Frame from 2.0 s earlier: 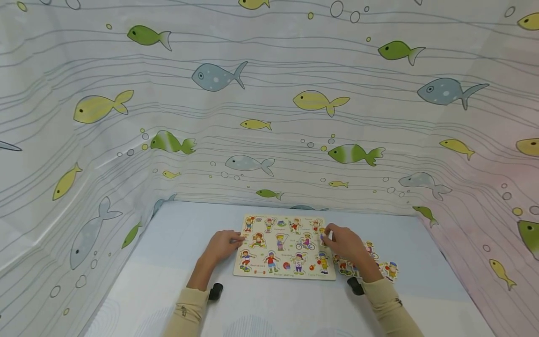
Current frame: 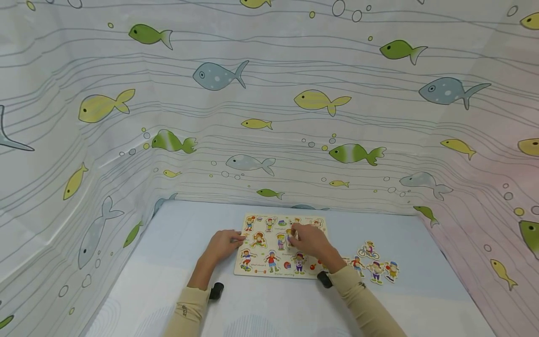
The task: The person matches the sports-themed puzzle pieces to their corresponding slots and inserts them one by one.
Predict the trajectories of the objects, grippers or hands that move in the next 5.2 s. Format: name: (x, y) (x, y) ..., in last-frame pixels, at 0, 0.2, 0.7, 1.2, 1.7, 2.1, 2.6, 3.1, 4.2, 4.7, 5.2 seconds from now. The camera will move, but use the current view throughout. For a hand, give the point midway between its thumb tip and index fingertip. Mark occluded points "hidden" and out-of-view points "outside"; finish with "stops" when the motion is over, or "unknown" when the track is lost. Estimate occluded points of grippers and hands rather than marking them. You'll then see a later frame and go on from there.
right hand: (286, 240) (284, 240) (279, 240) (278, 242) (278, 244) (277, 244) (277, 244) (277, 243) (286, 240) (295, 241) (307, 243)

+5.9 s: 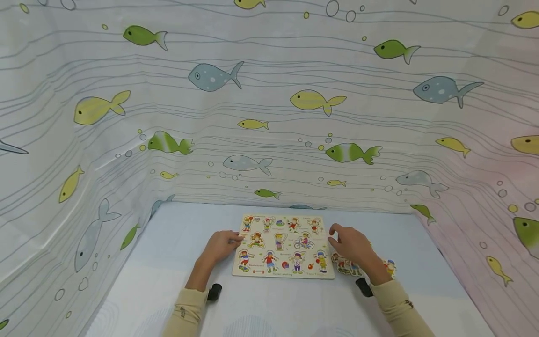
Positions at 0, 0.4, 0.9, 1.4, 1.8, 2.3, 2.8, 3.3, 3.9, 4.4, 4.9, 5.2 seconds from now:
puzzle piece of a child on a bicycle: (365, 250) (365, 250) (365, 250) (366, 249) (366, 249) (366, 248) (366, 248) (364, 246) (360, 243) (353, 242) (346, 241) (339, 241)
right hand: (325, 240) (338, 242) (351, 245) (362, 248) (363, 251) (364, 253) (365, 253) (363, 250) (357, 248) (350, 245) (342, 244) (335, 244)

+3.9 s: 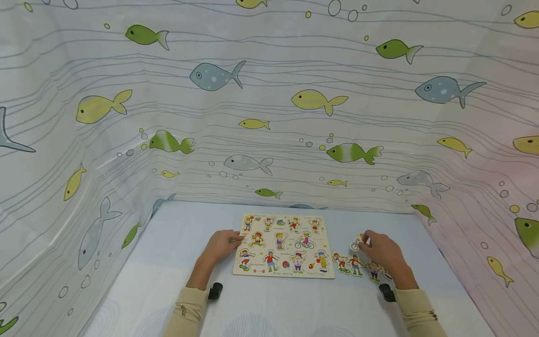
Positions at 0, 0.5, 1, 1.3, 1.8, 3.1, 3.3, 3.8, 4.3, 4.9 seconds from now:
puzzle piece of a child on a bicycle: (360, 243) (354, 242) (346, 241) (340, 240) (327, 241) (306, 240) stops
right hand: (358, 248) (351, 245) (343, 244) (336, 244) (323, 243) (303, 242) (302, 242) (300, 243) (301, 243) (307, 242)

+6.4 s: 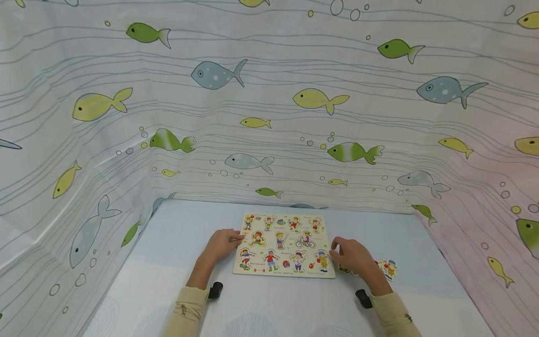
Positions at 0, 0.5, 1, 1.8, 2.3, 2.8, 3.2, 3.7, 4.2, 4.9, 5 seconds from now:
puzzle piece of a child on a green skateboard: (342, 267) (342, 267) (341, 263) (341, 262) (339, 260) (333, 259) (322, 258) (306, 258) (291, 259) (276, 260) (273, 260)
right hand: (327, 254) (332, 259) (337, 263) (337, 263) (336, 260) (329, 260) (318, 257) (302, 257) (287, 259) (272, 259) (269, 259)

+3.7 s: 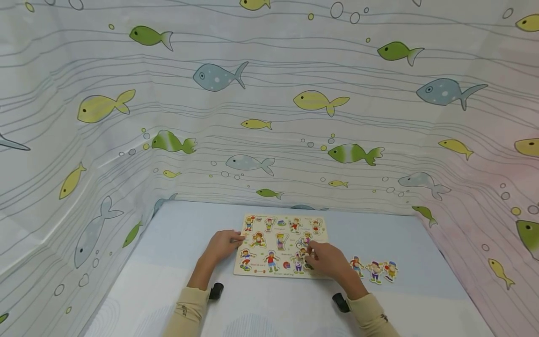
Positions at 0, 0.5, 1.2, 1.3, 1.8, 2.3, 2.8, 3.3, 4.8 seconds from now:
puzzle piece of a child on a green skateboard: (307, 258) (292, 260) (277, 261) (274, 261) (262, 260) (251, 259) (247, 258) stops
right hand: (302, 258) (288, 259) (273, 260) (270, 260) (258, 260) (248, 258) (242, 257) (242, 259) (255, 260)

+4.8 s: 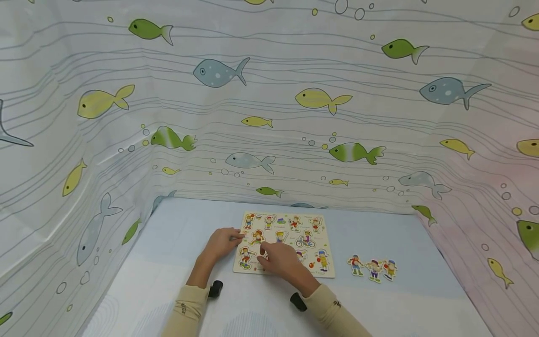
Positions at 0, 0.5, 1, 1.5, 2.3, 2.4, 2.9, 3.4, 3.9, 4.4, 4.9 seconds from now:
right hand: (255, 258) (263, 262) (271, 264) (281, 263) (303, 259) (306, 259) (321, 259) (341, 258) (353, 259) (355, 264) (354, 266)

